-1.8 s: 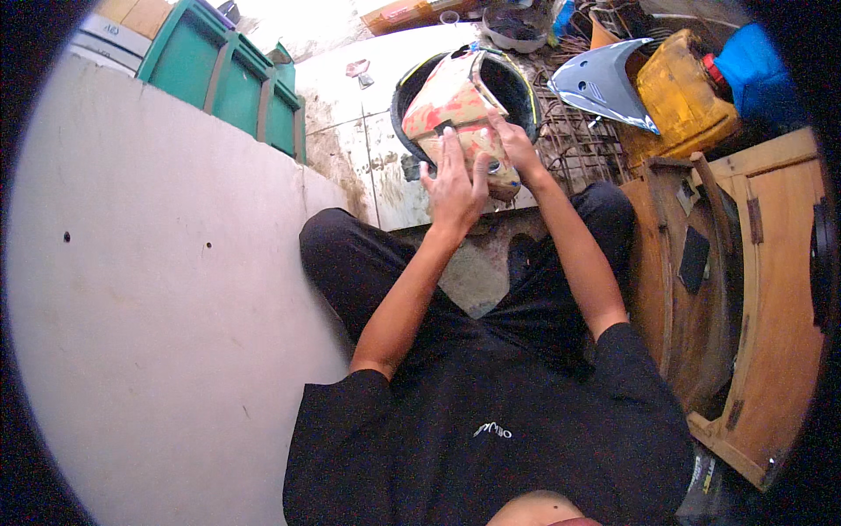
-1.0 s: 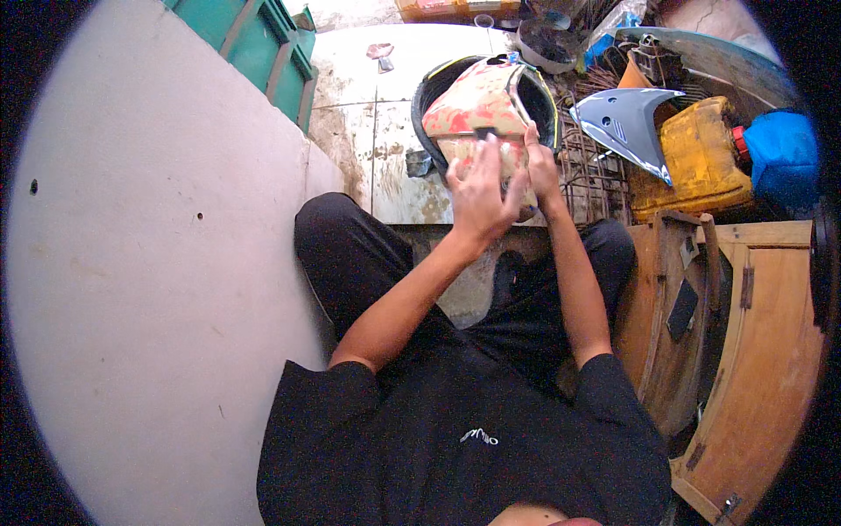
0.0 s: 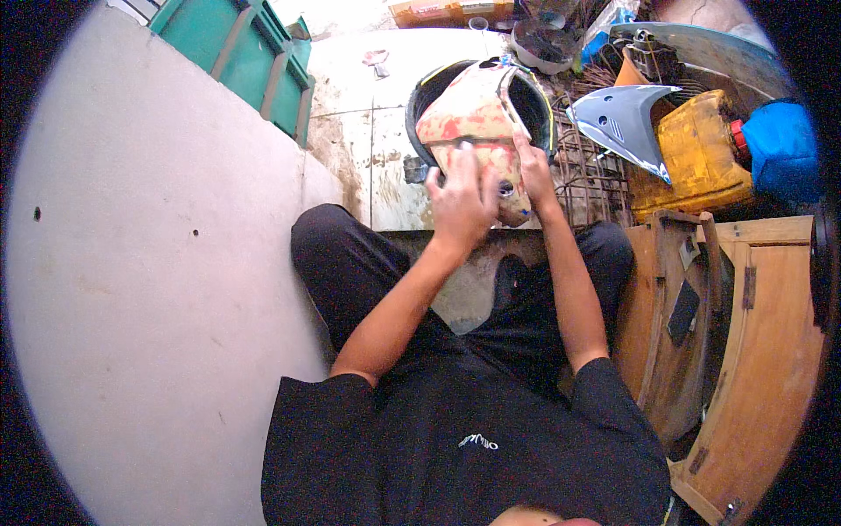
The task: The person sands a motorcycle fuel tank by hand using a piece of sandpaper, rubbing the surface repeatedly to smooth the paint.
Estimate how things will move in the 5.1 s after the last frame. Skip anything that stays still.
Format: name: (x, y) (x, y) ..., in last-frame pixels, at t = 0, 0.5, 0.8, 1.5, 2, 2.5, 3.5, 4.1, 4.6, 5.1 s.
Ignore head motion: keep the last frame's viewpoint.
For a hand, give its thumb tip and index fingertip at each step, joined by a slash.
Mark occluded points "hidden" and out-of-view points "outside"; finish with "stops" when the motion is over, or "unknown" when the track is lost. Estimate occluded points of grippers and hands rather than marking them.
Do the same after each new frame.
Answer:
small dark piece of sandpaper: (463, 142) (459, 146) (468, 150) (473, 161) (465, 153) (456, 146) (434, 143) stops
left hand: (507, 185)/(482, 150) (488, 174)/(460, 150) (509, 189)/(485, 152) (515, 206)/(485, 166) (487, 169)/(453, 149) (496, 178)/(461, 151) (475, 147)/(437, 141) (462, 139)/(424, 137) (454, 134)/(417, 140) (477, 144)/(433, 140)
right hand: (517, 134)/(503, 158) (499, 121)/(498, 140) (500, 122)/(499, 132) (520, 130)/(522, 127) (510, 133)/(498, 149) (522, 135)/(504, 138) (515, 130)/(501, 142) (510, 127)/(498, 146) (505, 128)/(493, 145) (513, 129)/(498, 147)

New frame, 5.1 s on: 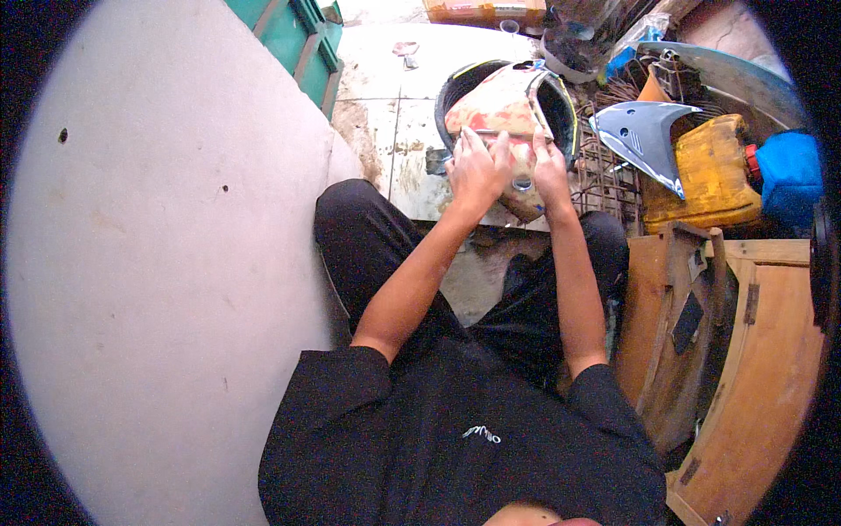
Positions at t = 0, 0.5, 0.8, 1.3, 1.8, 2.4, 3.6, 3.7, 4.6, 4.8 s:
small dark piece of sandpaper: (459, 132) (461, 131) (472, 132) (466, 131) (497, 138) hidden (485, 114) hidden hidden hidden
left hand: (504, 139)/(461, 131) (483, 133)/(453, 135) (496, 135)/(456, 135) (495, 137)/(461, 134) (522, 157)/(487, 131) (513, 149)/(477, 132) (498, 133)/(491, 113) (513, 153)/(506, 123) (505, 131)/(480, 105) (533, 160)/(517, 122)
right hand: (540, 129)/(524, 145) (539, 128)/(520, 136) (538, 129)/(521, 143) (537, 129)/(519, 141) (538, 129)/(518, 135) (559, 130)/(520, 128) (542, 126)/(517, 124) (546, 130)/(526, 127) (553, 131)/(518, 128) (557, 131)/(516, 127)

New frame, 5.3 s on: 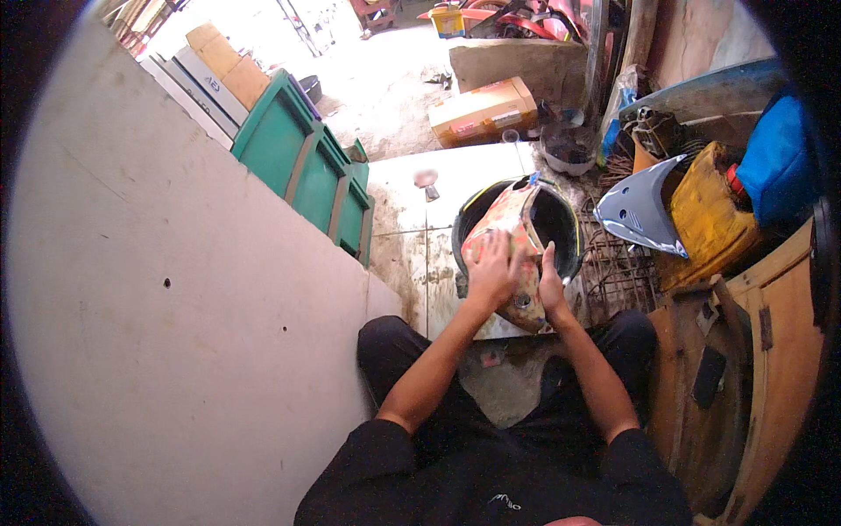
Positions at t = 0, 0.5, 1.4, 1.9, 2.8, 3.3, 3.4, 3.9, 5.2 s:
left hand: (522, 256)/(500, 231) (535, 267)/(517, 237) (545, 273)/(534, 242) (504, 246)/(485, 237) (536, 255)/(535, 233) (508, 243)/(500, 232) (536, 263)/(528, 242) (527, 260)/(510, 234) (494, 253)/(475, 241)

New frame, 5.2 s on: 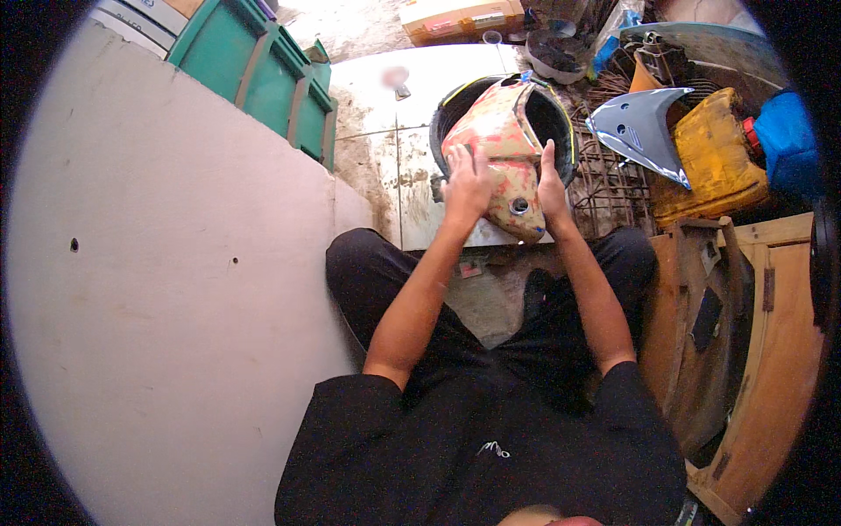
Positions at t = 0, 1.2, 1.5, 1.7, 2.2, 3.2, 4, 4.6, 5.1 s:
small dark piece of sandpaper: hidden (504, 181) (518, 191) (479, 169) (493, 188) (496, 187) hidden hidden hidden
left hand: (483, 156)/(459, 142) (535, 213)/(514, 176) (548, 232)/(535, 190) (504, 187)/(482, 165) (524, 211)/(495, 179) (516, 206)/(495, 181) (511, 224)/(488, 193) (532, 252)/(510, 213) (531, 246)/(490, 210)

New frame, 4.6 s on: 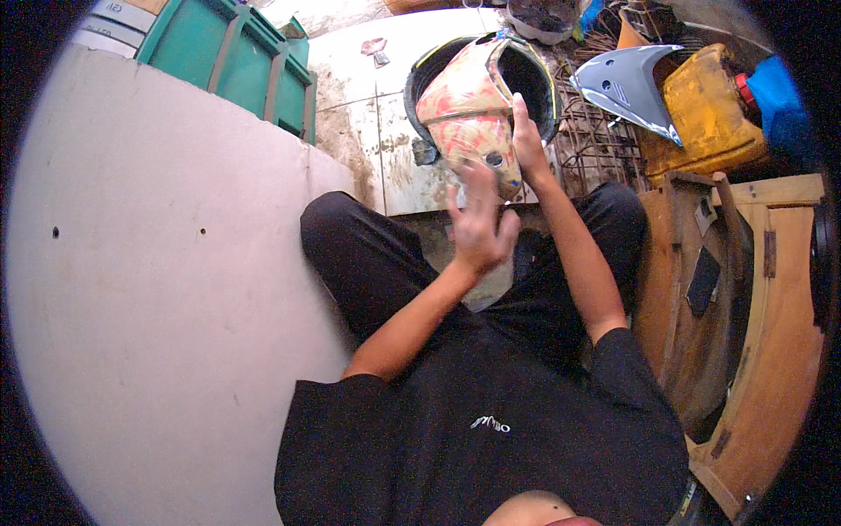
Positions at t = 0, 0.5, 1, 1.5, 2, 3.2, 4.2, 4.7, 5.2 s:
left hand: (506, 208)/(479, 169) (505, 203)/(459, 168) (471, 169)/(445, 154) (469, 170)/(436, 159) (480, 175)/(428, 167) (470, 163)/(431, 171) (472, 165)/(437, 174) (477, 166)/(435, 171) (479, 169)/(433, 172)

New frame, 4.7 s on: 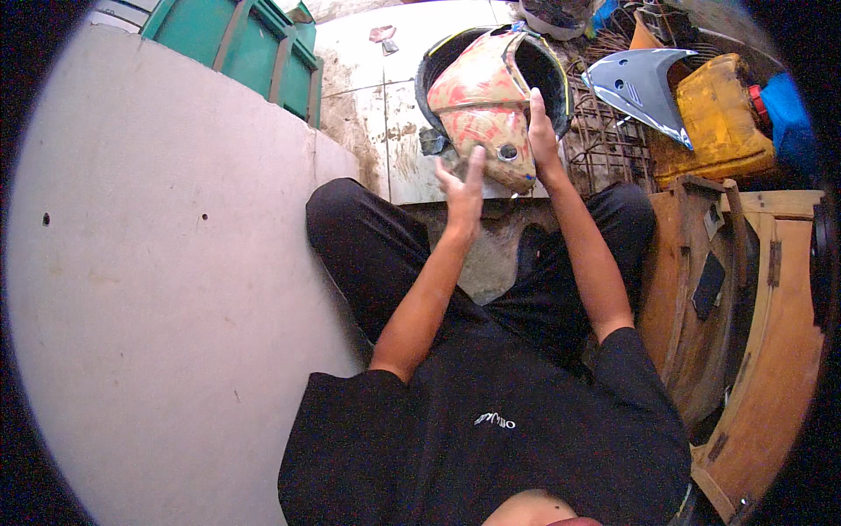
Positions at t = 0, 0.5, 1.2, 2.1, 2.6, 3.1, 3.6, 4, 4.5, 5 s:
small dark piece of sandpaper: (472, 158) (474, 159) (466, 151) (479, 157) (479, 163) (492, 172) (497, 173) (479, 164) (497, 180) (486, 159)
left hand: (487, 158)/(442, 161) (489, 161)/(441, 162) (477, 155)/(439, 163) (486, 163)/(440, 158) (479, 164)/(488, 176) (488, 168)/(495, 188) (484, 164)/(488, 186) (475, 163)/(481, 189) (491, 170)/(493, 191) (485, 161)/(492, 182)

